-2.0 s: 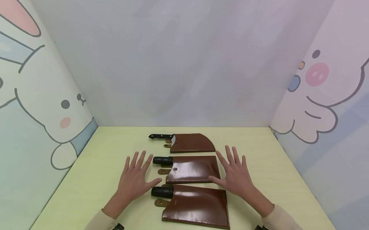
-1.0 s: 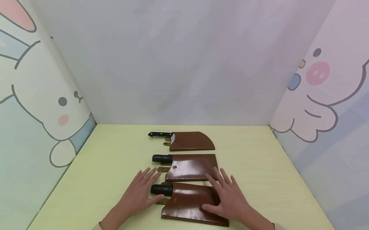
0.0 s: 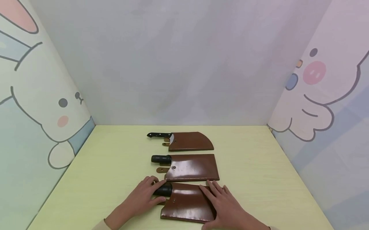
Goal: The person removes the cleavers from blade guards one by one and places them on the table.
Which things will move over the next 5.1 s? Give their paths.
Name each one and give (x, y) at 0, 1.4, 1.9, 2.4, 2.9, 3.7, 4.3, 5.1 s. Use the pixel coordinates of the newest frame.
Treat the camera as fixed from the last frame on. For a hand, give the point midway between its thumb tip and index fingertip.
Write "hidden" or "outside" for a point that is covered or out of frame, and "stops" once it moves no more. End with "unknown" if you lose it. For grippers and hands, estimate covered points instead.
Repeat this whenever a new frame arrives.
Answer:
rectangular brown leather blade guard: (194, 203) (193, 203) (192, 199) (193, 198) (194, 197) (199, 198) (200, 197) (203, 197)
left hand: (165, 193) (165, 194) (164, 191) (161, 190) (158, 189) (155, 188) (151, 188) (147, 188)
right hand: (201, 208) (203, 207) (203, 204) (204, 202) (206, 202) (210, 202) (212, 202) (215, 202)

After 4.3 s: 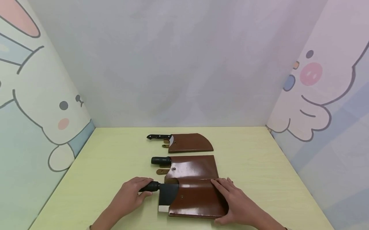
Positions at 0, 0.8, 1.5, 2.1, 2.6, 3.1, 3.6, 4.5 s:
black-bladed cleaver: (166, 194) (164, 194) (161, 195) (159, 196) (156, 196) (153, 196) (151, 200) (148, 206)
rectangular brown leather blade guard: (201, 198) (203, 198) (206, 197) (210, 199) (214, 199) (219, 198) (224, 200) (230, 207)
left hand: (151, 190) (147, 189) (142, 189) (138, 190) (133, 190) (128, 191) (125, 197) (123, 203)
right hand: (213, 203) (215, 203) (218, 202) (222, 203) (226, 203) (232, 202) (237, 205) (244, 211)

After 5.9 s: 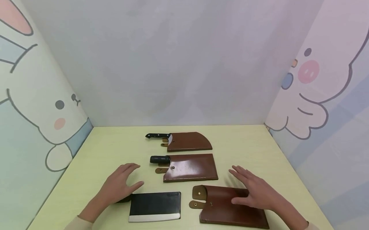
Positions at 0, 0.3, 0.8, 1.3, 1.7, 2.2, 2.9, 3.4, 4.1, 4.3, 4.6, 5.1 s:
left hand: (139, 177) (149, 166) (158, 159) (161, 160) (162, 160) (160, 163) (160, 163) (163, 160) (161, 159) (161, 159) (160, 161) (159, 162)
right hand: (232, 187) (224, 176) (209, 166) (201, 168) (201, 170) (201, 171) (201, 170) (203, 167) stops

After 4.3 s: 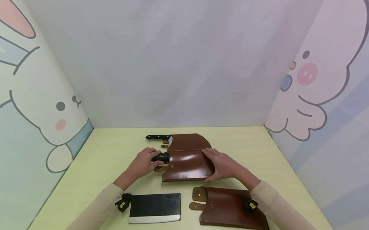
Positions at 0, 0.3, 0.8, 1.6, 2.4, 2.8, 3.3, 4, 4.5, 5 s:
black-bladed cleaver: (162, 157) (161, 159) (161, 159) (166, 164) (164, 165) (162, 165) (162, 165) (160, 165) stops
rectangular brown leather blade guard: (190, 165) (189, 167) (189, 168) (194, 168) (199, 167) (200, 166) (202, 166) (205, 165) (208, 166) (212, 166)
left hand: (161, 161) (160, 162) (159, 163) (155, 164) (148, 162) (145, 162) (144, 162) (140, 162) (137, 162) (135, 162)
right hand: (204, 167) (204, 168) (204, 169) (208, 170) (213, 169) (214, 168) (217, 169) (219, 168) (223, 168) (227, 169)

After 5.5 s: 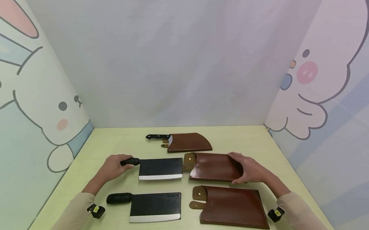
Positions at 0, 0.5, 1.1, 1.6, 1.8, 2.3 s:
left hand: (131, 165) (131, 167) (131, 169) (134, 162) (137, 154) (148, 139)
right hand: (230, 170) (233, 171) (232, 172) (231, 168) (227, 160) (210, 147)

